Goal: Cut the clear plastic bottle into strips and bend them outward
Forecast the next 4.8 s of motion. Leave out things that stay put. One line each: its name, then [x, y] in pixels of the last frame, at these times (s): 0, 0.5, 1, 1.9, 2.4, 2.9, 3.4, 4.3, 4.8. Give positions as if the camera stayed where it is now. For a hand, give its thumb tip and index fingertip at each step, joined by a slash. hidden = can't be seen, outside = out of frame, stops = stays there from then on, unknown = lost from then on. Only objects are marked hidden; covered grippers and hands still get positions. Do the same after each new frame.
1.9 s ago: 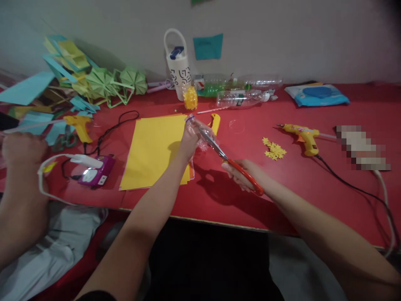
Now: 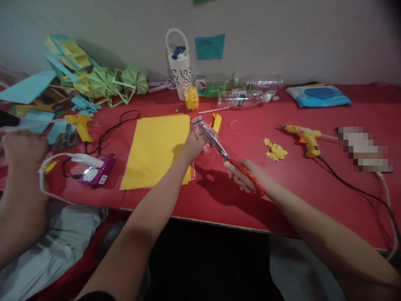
clear plastic bottle top: [204, 135] [205, 135] [204, 134] [196, 129] [193, 126] [191, 128] [191, 129] [193, 132] [193, 132]
left hand: [217, 132]/[207, 128] [216, 130]/[209, 129] [214, 140]/[206, 124] unknown
right hand: [217, 162]/[232, 176] [214, 165]/[233, 176] [217, 163]/[234, 174] [218, 164]/[232, 173] [219, 165]/[237, 172] [222, 167]/[240, 172] [219, 169]/[241, 174] [218, 176]/[234, 180] [218, 171]/[231, 179]

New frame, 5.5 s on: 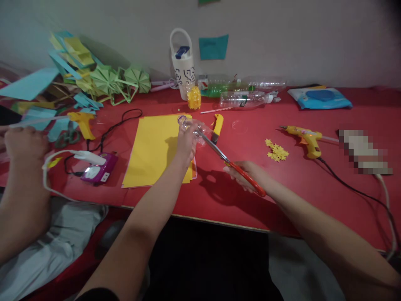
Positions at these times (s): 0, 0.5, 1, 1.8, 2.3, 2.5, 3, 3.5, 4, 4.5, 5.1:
clear plastic bottle top: [194, 131] [199, 131] [197, 130] [199, 131] [199, 131] [198, 131] [201, 132] [201, 132] [202, 133] stops
left hand: [196, 123]/[191, 124] [203, 125]/[196, 124] [200, 123]/[191, 121] [201, 122]/[191, 117] [202, 121]/[192, 122] [201, 120]/[191, 121] [205, 124]/[194, 118] [203, 125]/[194, 121] [207, 122]/[197, 118] [208, 126]/[196, 120] [212, 130]/[202, 119]

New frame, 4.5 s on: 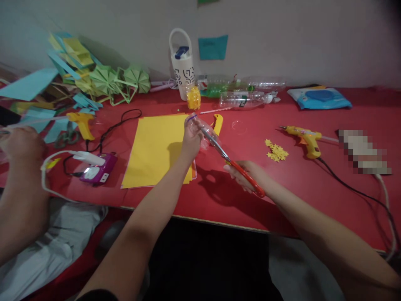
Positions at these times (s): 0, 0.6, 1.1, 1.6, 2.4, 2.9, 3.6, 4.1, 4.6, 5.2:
clear plastic bottle top: [201, 134] [204, 133] [204, 134] [205, 134] [204, 134] [205, 134] [204, 133] [218, 144] stops
red and yellow handled scissors: [229, 161] [229, 159] [229, 159] [230, 159] [230, 159] [230, 159] [238, 152] stops
left hand: [208, 126]/[196, 120] [212, 130]/[202, 119] [209, 132]/[201, 119] [213, 131]/[204, 121] [213, 131]/[203, 119] [218, 128]/[204, 118] [205, 125]/[205, 127] [220, 147]/[222, 131] [215, 138]/[219, 135] [212, 138]/[216, 135]
right hand: [219, 167]/[235, 177] [220, 166]/[234, 177] [219, 167]/[235, 177] [219, 164]/[233, 176] [218, 166]/[235, 176] [219, 164]/[234, 176] [225, 156]/[238, 167] [224, 156]/[242, 162] stops

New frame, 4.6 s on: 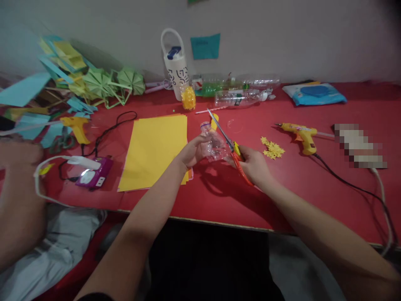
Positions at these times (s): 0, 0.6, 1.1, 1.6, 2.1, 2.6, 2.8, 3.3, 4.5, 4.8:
clear plastic bottle top: [212, 143] [210, 142] [186, 130] [187, 131] [188, 130] [188, 130] [188, 130] [188, 130] [194, 132] [194, 131]
red and yellow handled scissors: [232, 149] [232, 149] [227, 163] [225, 162] stops
left hand: [210, 138]/[214, 135] [207, 138]/[211, 134] [186, 123]/[187, 123] [190, 123]/[188, 125] [193, 122]/[187, 124] [192, 121]/[186, 124] [192, 122]/[186, 124] [192, 123]/[184, 121] [200, 126]/[191, 124] [201, 125]/[190, 123]
right hand: [221, 154]/[239, 161] [221, 155]/[237, 162] [218, 175]/[241, 176] [217, 173]/[233, 179] [217, 173]/[230, 179] [215, 170]/[229, 180] stops

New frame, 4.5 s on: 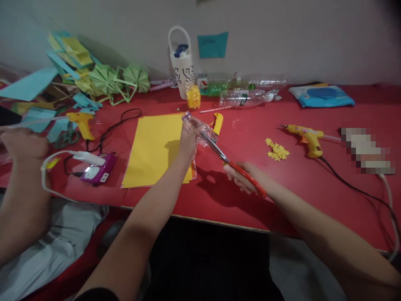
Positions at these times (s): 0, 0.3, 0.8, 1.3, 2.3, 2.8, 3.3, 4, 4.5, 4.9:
left hand: [206, 125]/[196, 123] [206, 125]/[195, 122] [209, 124]/[198, 124] [211, 124]/[201, 126] [214, 129]/[204, 125] [214, 129]/[205, 126] [216, 129]/[206, 126] [217, 128]/[209, 128] [219, 129]/[207, 128] unknown

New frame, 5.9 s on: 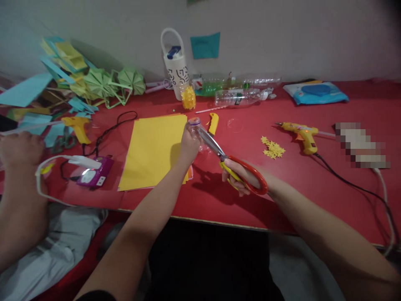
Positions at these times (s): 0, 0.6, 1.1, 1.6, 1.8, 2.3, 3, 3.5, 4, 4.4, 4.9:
clear plastic bottle top: [198, 134] [191, 131] [190, 130] [184, 126] [185, 126] [188, 130] [189, 130] stops
left hand: [203, 132]/[198, 122] [197, 130]/[187, 122] [192, 123]/[189, 122] [183, 124]/[182, 120] [186, 124]/[184, 121] [192, 128]/[189, 123] [193, 127]/[188, 124] stops
right hand: [221, 158]/[225, 179] [221, 160]/[230, 175] [221, 157]/[232, 172] [221, 164]/[235, 174] [220, 162]/[233, 174] [216, 170]/[229, 178] [213, 170]/[227, 179] stops

